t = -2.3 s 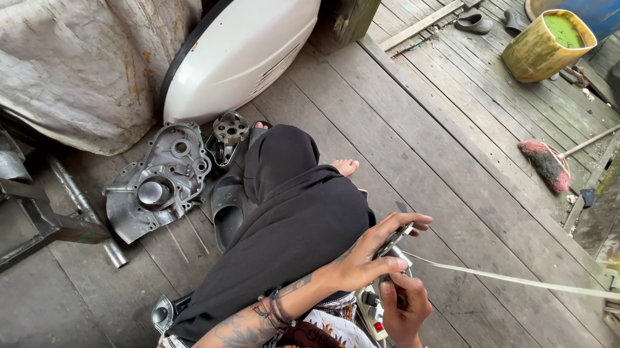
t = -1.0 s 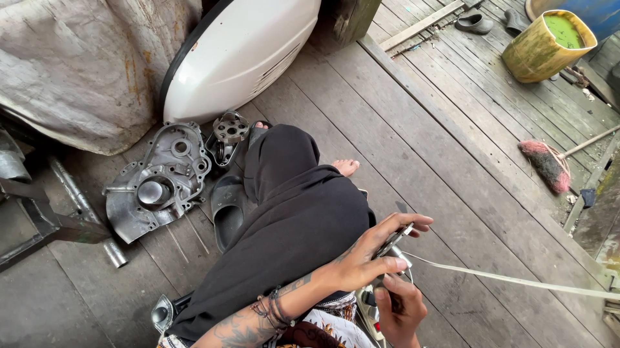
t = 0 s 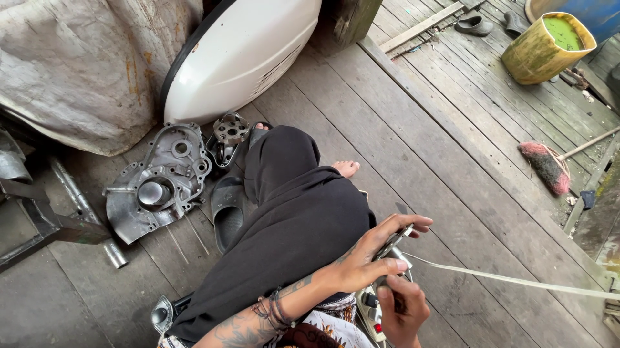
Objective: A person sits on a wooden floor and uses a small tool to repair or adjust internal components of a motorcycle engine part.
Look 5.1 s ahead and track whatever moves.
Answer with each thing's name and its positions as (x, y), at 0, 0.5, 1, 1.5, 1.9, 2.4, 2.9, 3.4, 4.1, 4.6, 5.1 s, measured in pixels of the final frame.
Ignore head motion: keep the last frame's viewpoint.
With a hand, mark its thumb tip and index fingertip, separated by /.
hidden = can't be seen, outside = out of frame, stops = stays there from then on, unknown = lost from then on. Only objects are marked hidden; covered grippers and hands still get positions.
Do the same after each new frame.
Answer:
round perforated metal clutch plate with shaft: (393, 245) (393, 246) (401, 255) (406, 267) (400, 267) (391, 261) (379, 251) (378, 236) (418, 258) (392, 239) (382, 230)
flat dark metal file: (393, 296) (395, 299) (401, 309) (411, 309) (408, 313) (394, 311) (384, 313) (390, 289) (415, 316) (402, 298) (386, 292)
left hand: (398, 265)/(428, 223) (399, 269)/(427, 223) (410, 280)/(434, 225) (406, 269)/(433, 226) (412, 291)/(432, 229) (402, 279)/(415, 220) (387, 257)/(398, 209) (371, 245)/(406, 206) (410, 272)/(458, 226) (386, 248)/(426, 198) (369, 227)/(419, 198)
right hand: (383, 290)/(389, 284) (383, 291)/(389, 285) (389, 300)/(397, 295) (396, 297)/(402, 291) (392, 299)/(396, 297) (378, 302)/(385, 293) (366, 305)/(371, 290) (373, 280)/(375, 266) (395, 301)/(400, 298) (384, 284)/(389, 275) (367, 279)/(366, 267)

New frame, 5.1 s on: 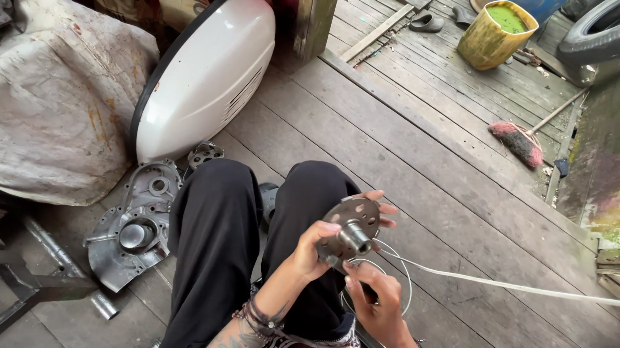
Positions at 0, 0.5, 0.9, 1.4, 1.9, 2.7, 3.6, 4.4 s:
round perforated metal clutch plate with shaft: (349, 231) (326, 224) (328, 224) (327, 219) stops
flat dark metal file: (367, 290) (353, 266) (349, 268) (344, 265) (354, 260) (352, 261) (356, 256) (357, 258)
left hand: (333, 231)/(381, 194) (313, 220)/(346, 190) (315, 221)/(349, 192) (314, 209)/(349, 187) (306, 216)/(342, 183) (310, 221)/(345, 186) (312, 223)/(347, 188) (307, 217)/(342, 186)
right hand: (349, 280)/(345, 269) (342, 262)/(337, 250) (338, 263)/(332, 251) (334, 262)/(328, 248) (341, 257)/(337, 243) (344, 254)/(346, 233) stops

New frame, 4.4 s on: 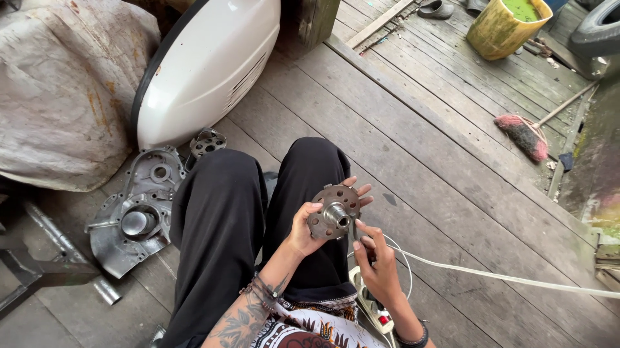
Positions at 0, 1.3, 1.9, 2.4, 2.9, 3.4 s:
round perforated metal clutch plate with shaft: (334, 213) (283, 140) (275, 191) (292, 72) outside outside
flat dark metal file: (366, 250) (373, 107) (358, 130) (402, 51) outside (453, 6)
left hand: (319, 208)/(354, 178) (258, 126)/(280, 108) (262, 186)/(267, 171) (267, 56)/(298, 35) outside outside
right hand: (356, 246)/(357, 224) (377, 90)/(359, 81) (350, 118)/(334, 114) (395, 38)/(387, 31) outside (452, 1)/(442, 0)

